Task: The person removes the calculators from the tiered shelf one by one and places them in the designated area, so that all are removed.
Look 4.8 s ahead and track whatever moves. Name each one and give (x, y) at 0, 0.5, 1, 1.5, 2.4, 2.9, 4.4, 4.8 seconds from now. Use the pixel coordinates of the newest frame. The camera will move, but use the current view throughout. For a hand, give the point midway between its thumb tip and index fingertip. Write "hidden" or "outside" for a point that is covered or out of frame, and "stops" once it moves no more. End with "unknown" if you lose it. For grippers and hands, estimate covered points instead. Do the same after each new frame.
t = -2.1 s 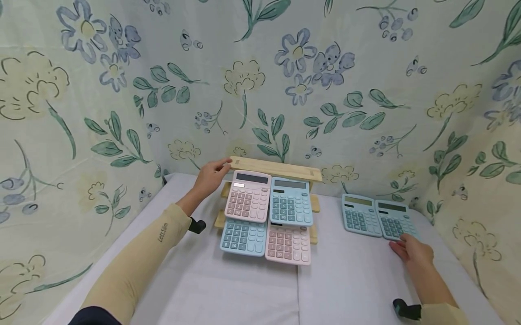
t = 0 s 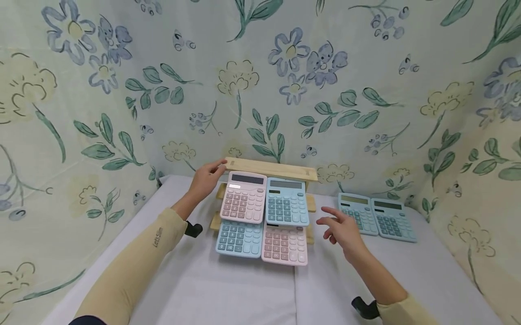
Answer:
right hand: (327, 213) (314, 215) (310, 214) (309, 213) (311, 212) (313, 213) (322, 220) (318, 222)

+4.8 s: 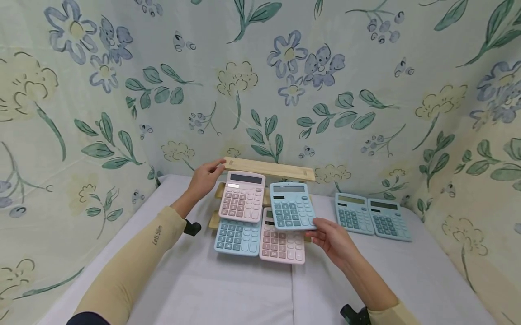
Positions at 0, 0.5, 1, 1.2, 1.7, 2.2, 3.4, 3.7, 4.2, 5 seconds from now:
light blue calculator: (292, 206) (291, 207) (292, 208) (295, 208) (313, 202) (333, 201) (390, 225) (403, 230) (411, 239) (415, 256)
right hand: (316, 219) (315, 221) (317, 222) (320, 222) (338, 217) (359, 218) (422, 244) (434, 248) (443, 255) (452, 272)

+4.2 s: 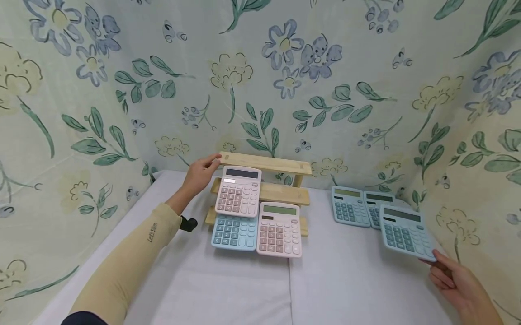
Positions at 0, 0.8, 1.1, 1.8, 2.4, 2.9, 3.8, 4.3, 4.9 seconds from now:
light blue calculator: (406, 232) (410, 248) (407, 247) (404, 247) stops
right hand: (437, 248) (446, 264) (441, 263) unknown

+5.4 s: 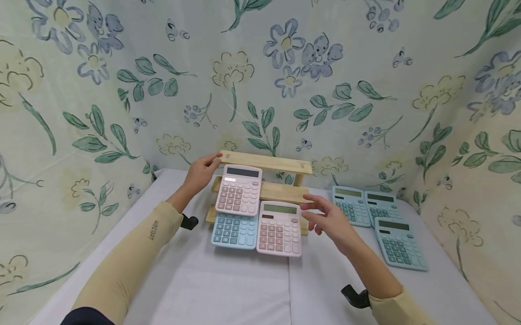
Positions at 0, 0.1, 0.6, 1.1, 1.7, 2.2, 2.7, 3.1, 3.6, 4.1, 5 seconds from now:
right hand: (306, 205) (300, 205) (276, 206) (266, 204) (258, 202) (253, 204) (254, 204) (255, 202) (257, 202) (262, 199) (266, 200)

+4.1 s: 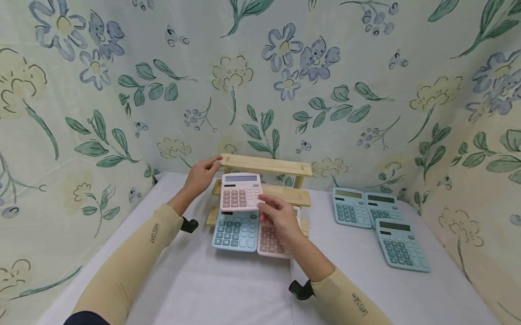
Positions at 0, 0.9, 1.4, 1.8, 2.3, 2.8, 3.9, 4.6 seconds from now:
pink calculator: (242, 192) (242, 197) (246, 191) (260, 187) (284, 185) (308, 188) (352, 214) (365, 235)
right hand: (262, 200) (266, 202) (273, 200) (288, 197) (313, 197) (337, 202) (384, 228) (399, 252)

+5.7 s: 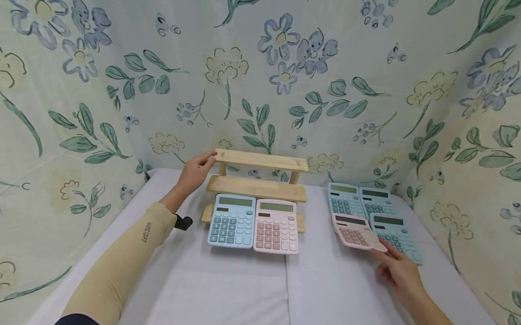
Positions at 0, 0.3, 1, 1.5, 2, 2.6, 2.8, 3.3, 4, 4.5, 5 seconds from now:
light blue calculator: (395, 237) (395, 237) (395, 237) (395, 237) (395, 237) (394, 236) (394, 237) (392, 232) (390, 227) stops
pink calculator: (357, 232) (357, 233) (356, 228) (353, 225) stops
right hand: (383, 245) (382, 249) (379, 245) (375, 243) (375, 242) (410, 255) (412, 257) (410, 252) (407, 245) (405, 240) (370, 228)

